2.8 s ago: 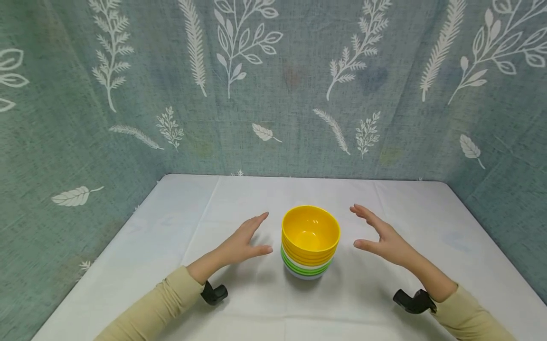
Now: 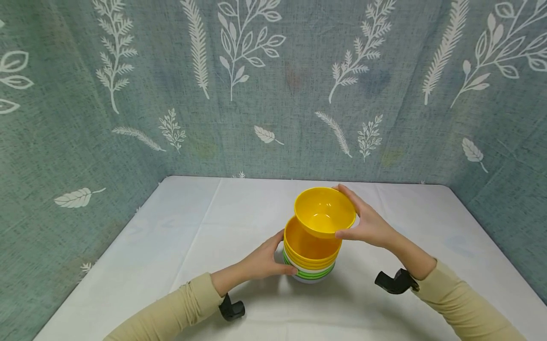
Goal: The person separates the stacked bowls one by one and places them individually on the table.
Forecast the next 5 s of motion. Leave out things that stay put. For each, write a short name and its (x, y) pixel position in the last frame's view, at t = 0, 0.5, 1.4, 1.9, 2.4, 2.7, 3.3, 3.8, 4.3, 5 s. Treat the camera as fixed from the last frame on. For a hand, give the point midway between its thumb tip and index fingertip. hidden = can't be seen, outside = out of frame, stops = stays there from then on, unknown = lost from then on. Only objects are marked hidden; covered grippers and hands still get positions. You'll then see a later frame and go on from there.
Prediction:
yellow plastic bowl: (325, 212) (352, 193) (396, 181) (404, 184) (405, 191) (405, 194) (403, 199) stops
right hand: (325, 207) (352, 189) (394, 177) (402, 180) (404, 186) unknown

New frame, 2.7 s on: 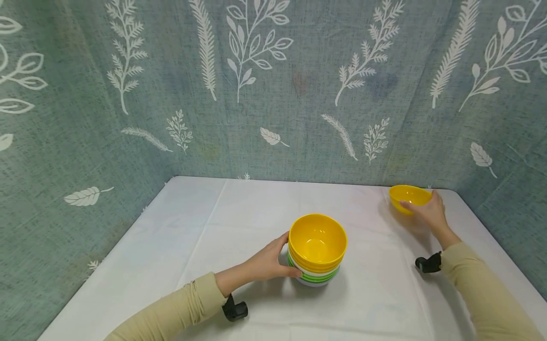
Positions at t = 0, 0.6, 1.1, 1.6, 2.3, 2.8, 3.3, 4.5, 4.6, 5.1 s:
yellow plastic bowl: (318, 240) (318, 240) (318, 240) (318, 240) (318, 240) (318, 240) (318, 239) (320, 230) (320, 226) (325, 205)

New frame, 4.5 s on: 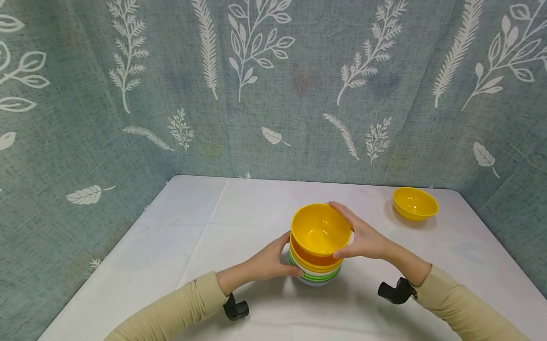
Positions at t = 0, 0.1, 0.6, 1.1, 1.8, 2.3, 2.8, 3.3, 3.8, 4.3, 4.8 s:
yellow plastic bowl: (321, 229) (322, 225) (326, 204) (329, 193) (330, 197) stops
right hand: (319, 225) (319, 221) (323, 202) (326, 190) (326, 193) (328, 193) (330, 195) (333, 194) (336, 205) (332, 238) (323, 253)

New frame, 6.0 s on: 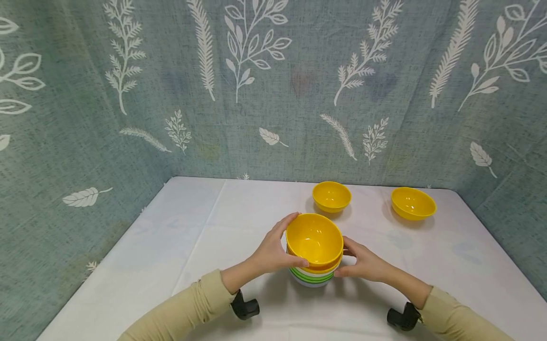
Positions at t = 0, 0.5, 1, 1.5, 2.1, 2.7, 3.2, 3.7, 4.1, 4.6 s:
yellow plastic bowl: (315, 239) (307, 223) (286, 198) (276, 187) (263, 191) (259, 197) (262, 196) stops
left hand: (295, 234) (288, 220) (266, 194) (258, 186) (247, 187) (245, 192) (246, 193) unknown

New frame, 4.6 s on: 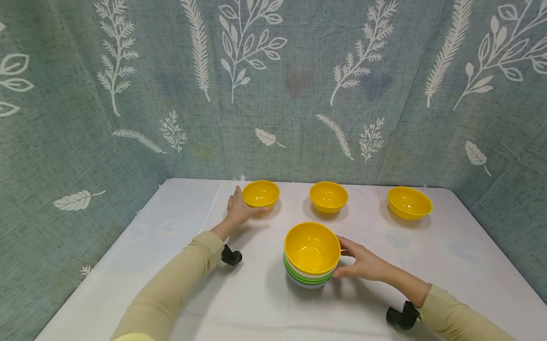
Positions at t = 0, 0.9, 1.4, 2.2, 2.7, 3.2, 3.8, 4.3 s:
yellow plastic bowl: (312, 249) (312, 249) (312, 249) (312, 249) (311, 246) (303, 230) (276, 209) (250, 195)
left hand: (241, 197) (268, 215) (285, 231) (294, 242) (293, 238) (284, 226) (258, 208) (231, 193)

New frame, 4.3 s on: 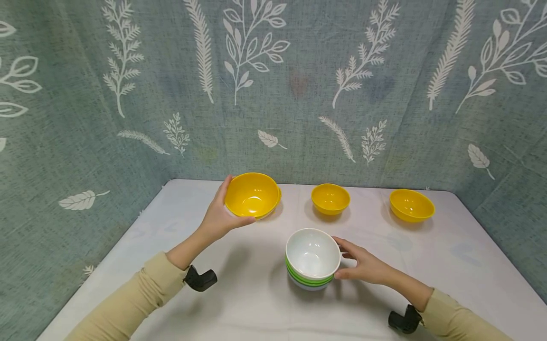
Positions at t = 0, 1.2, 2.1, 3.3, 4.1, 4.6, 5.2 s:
yellow plastic bowl: (252, 196) (218, 190) (208, 196) (201, 195) stops
left hand: (234, 194) (200, 188) (192, 193) (184, 197) (183, 192) (207, 189) (254, 220)

